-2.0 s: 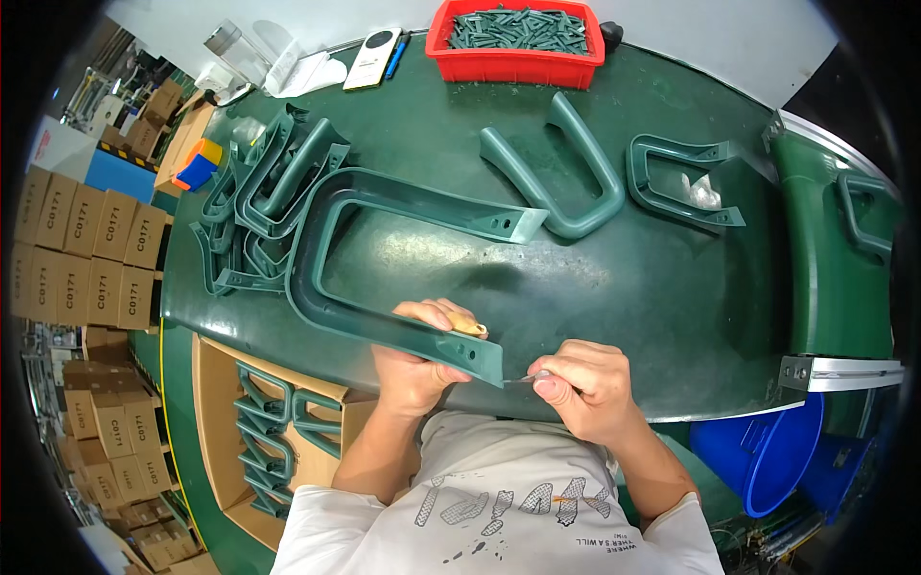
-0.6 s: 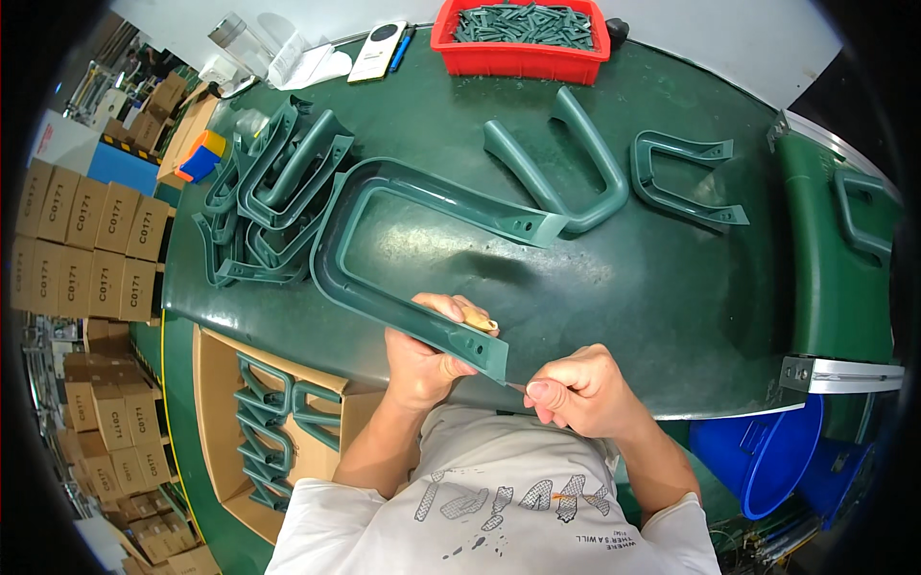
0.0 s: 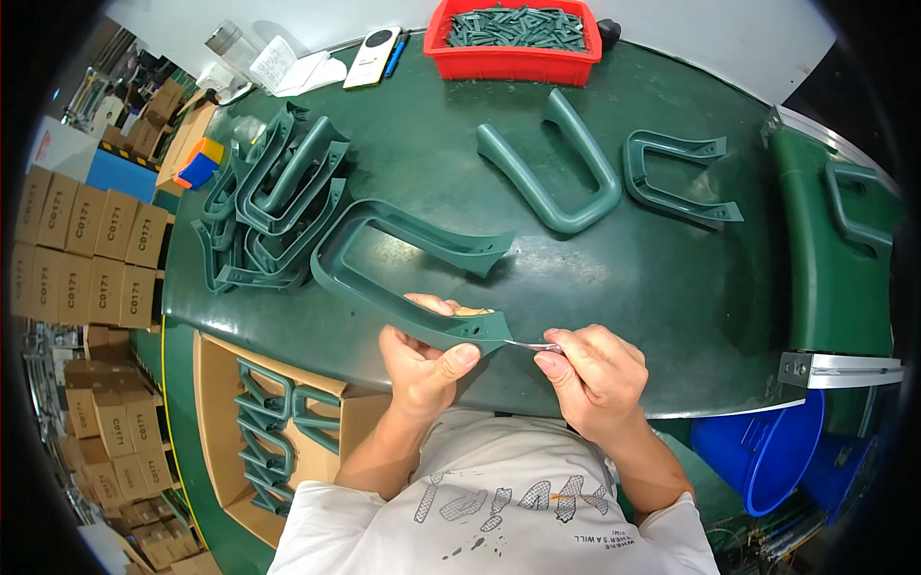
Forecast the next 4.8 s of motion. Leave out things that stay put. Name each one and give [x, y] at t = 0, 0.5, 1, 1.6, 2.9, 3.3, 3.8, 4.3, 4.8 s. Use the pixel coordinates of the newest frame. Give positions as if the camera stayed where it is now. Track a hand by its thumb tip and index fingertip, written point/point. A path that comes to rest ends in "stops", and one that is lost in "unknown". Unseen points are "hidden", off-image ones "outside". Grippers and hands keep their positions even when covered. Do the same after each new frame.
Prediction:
green U-shaped plastic handle: [335, 241] [338, 244] [335, 254] [341, 261] [333, 263] [342, 259] [342, 252] [293, 289] [329, 301]
yellow utility knife: [547, 346] [545, 348] [594, 313] hidden hidden [591, 360] [606, 341] [533, 353] [446, 363]
left hand: [475, 353]/[443, 307] [473, 358]/[444, 309] [472, 412]/[446, 339] [467, 434]/[445, 372] [438, 432]/[429, 369] [456, 418]/[443, 360] [374, 353]/[394, 304] [338, 371]/[367, 331] [352, 346]/[381, 339]
right hand: [537, 354]/[555, 336] [536, 354]/[554, 337] [573, 297]/[578, 296] [594, 268]/[601, 270] unknown

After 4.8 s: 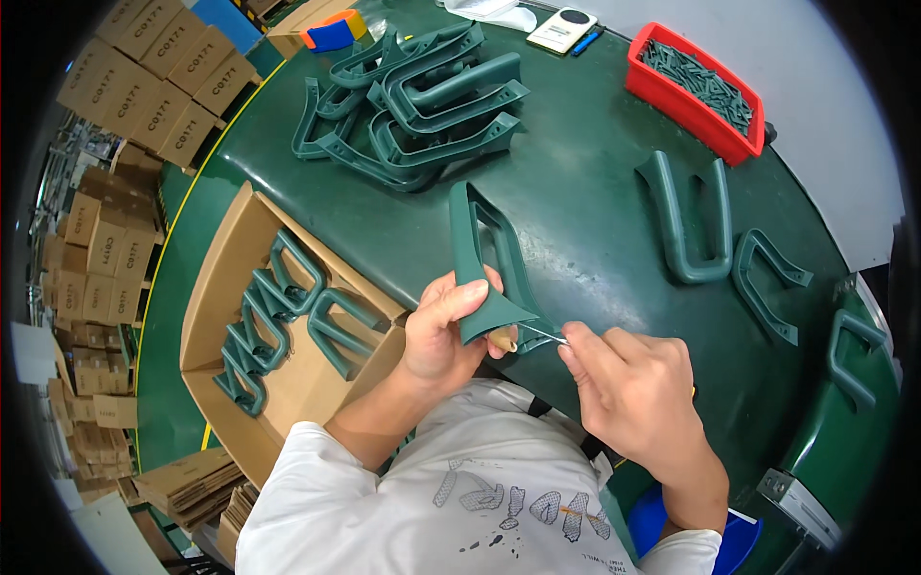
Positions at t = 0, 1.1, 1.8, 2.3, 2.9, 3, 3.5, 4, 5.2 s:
green U-shaped plastic handle: [469, 223] [474, 218] [473, 215] [473, 215] [283, 233] [192, 279] [272, 366] [312, 388] [312, 388]
green U-shaped plastic handle: [702, 272] [702, 272] [702, 272] [702, 272] [702, 272] [702, 272] [702, 272] [702, 272] [592, 356]
yellow utility knife: [561, 341] [563, 340] [565, 335] [564, 337] [632, 331] [632, 328] [619, 327] [612, 328] [652, 364]
left hand: [475, 279]/[499, 286] [484, 275]/[504, 284] [484, 273]/[504, 283] [485, 275]/[505, 282] [387, 319]/[377, 299] [313, 314]/[302, 304] [331, 401]/[323, 409] [297, 408]/[298, 397] [563, 239]/[567, 269]
right hand: [574, 358]/[579, 339] [574, 355]/[579, 336] [575, 350]/[580, 331] [578, 356]/[579, 333] [634, 330]/[628, 314] [634, 331]/[630, 314] [624, 329]/[618, 316] [620, 331]/[616, 320] [630, 345]/[647, 319]

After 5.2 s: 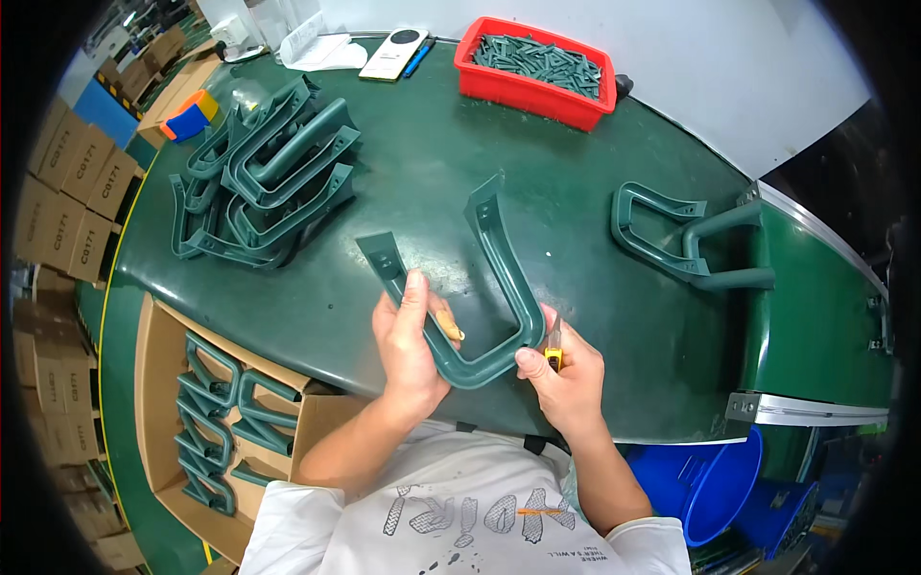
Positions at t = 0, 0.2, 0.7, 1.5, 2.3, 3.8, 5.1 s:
green U-shaped plastic handle: [492, 365] [489, 361] [508, 340] [478, 364] [487, 298] [355, 298] [351, 279]
yellow utility knife: [553, 354] [549, 340] [557, 317] [642, 312] [531, 354] [523, 351] [567, 317]
left hand: [414, 272]/[430, 297] [406, 282]/[422, 298] [482, 325]/[464, 324] [409, 284]/[409, 285] [486, 339]/[487, 292] [466, 424]/[471, 376] [447, 412]/[456, 367]
right hand: [521, 344]/[534, 313] [512, 330]/[527, 303] [525, 301]/[527, 299] [665, 294]/[661, 253] [491, 345]/[479, 344] [531, 358]/[532, 347] [560, 324]/[565, 314]

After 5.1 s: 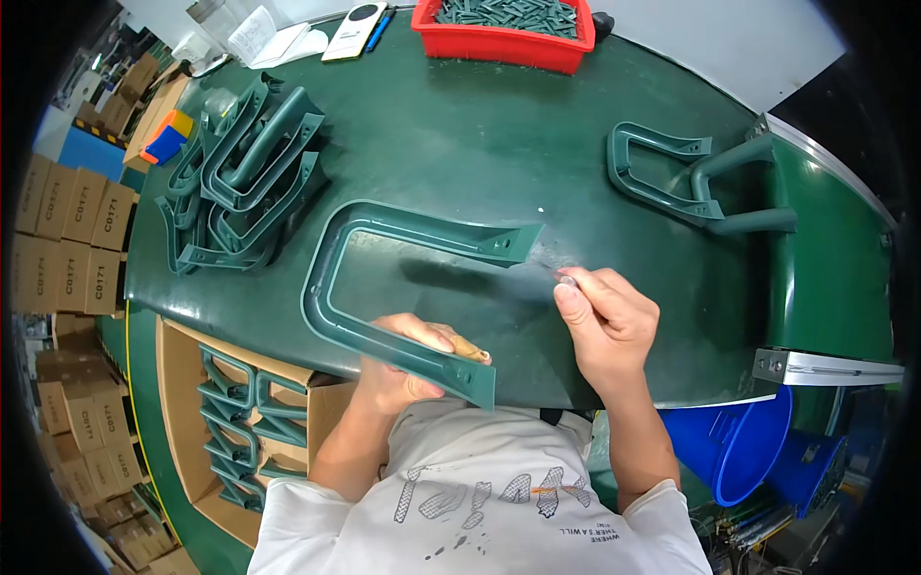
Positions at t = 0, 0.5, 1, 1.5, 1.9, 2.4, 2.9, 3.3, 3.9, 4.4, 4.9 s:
green U-shaped plastic handle: [321, 269] [324, 279] [321, 287] [318, 288] [334, 251] [361, 252] [242, 318] [182, 492] [211, 471] [256, 454] hidden
yellow utility knife: [564, 279] [566, 277] [588, 356] [586, 360] [594, 365] [518, 343] [581, 245] [575, 222] [573, 228] [567, 240] [679, 260]
left hand: [436, 397]/[446, 346] [437, 419]/[449, 365] [424, 438]/[442, 386] [421, 437]/[438, 386] [390, 358]/[414, 319] [363, 319]/[407, 307] [358, 379]/[362, 357] [246, 484]/[251, 494] [273, 465]/[276, 476] [286, 440]/[300, 453] [272, 348]/[285, 367]
right hand: [557, 287]/[562, 275] [559, 281]/[567, 274] [580, 289]/[555, 324] [570, 310]/[557, 347] [588, 318]/[566, 345] [525, 356]/[520, 330] [585, 254]/[583, 245] [576, 234]/[579, 217] [574, 235]/[573, 222] [573, 247]/[568, 234] [615, 203]/[632, 175]

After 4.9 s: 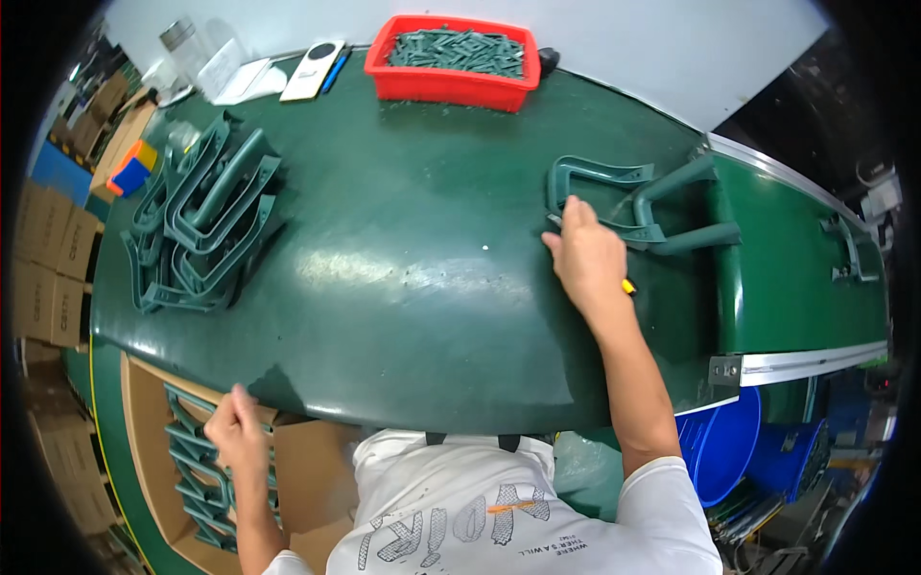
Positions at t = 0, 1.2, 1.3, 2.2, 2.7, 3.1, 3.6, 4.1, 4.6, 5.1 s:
green U-shaped plastic handle: [557, 187] [435, 363] [428, 369] [403, 377] [431, 439] [294, 321] [319, 306] [260, 317] [242, 325] [249, 317]
yellow utility knife: [622, 283] [455, 304] [454, 302] [521, 213] [470, 374] [466, 353] [467, 356] [492, 366] [470, 377] [464, 389]
left hand: [236, 388]/[249, 407] [385, 348]/[381, 357] [392, 357]/[383, 365] [322, 326]/[328, 321] [389, 325]/[382, 284] [410, 364]/[401, 327] [408, 376]/[403, 342] [421, 389]/[408, 352] [402, 395]/[387, 356] [406, 401]/[393, 360]
right hand: [556, 235]/[571, 207] [437, 289]/[436, 279] [425, 293]/[426, 295] [469, 198]/[470, 187] [425, 373]/[408, 375] [466, 358]/[478, 344] [463, 362]/[476, 348] [450, 373]/[454, 355] [457, 387]/[458, 363] [457, 395]/[460, 381]

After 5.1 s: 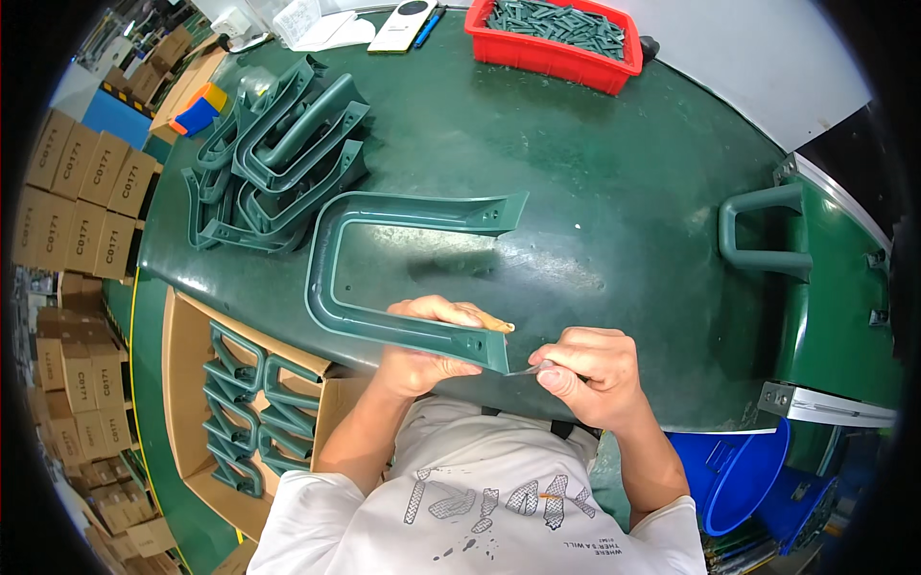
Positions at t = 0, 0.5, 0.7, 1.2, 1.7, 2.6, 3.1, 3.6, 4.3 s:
green U-shaped plastic handle: [321, 262] [324, 262] [328, 268] [334, 261] [325, 251] [347, 271] [361, 263] [352, 267] [375, 265]
yellow utility knife: [543, 368] [538, 361] [532, 341] [530, 370] [551, 335] [586, 272] [590, 359] [593, 362] hidden
left hand: [483, 373]/[476, 327] [483, 378]/[478, 329] [492, 392]/[486, 350] [491, 390]/[491, 339] [470, 352]/[462, 307] [482, 427]/[491, 370] [430, 426]/[459, 379] [452, 419]/[470, 371] [374, 353]/[430, 328]
right hand: [536, 374]/[539, 359] [529, 366]/[537, 355] [525, 346]/[535, 335] [532, 366]/[537, 393] [501, 434]/[513, 430] [581, 276]/[592, 272] [581, 293]/[562, 335] [563, 313]/[558, 356] [559, 345]/[558, 325]

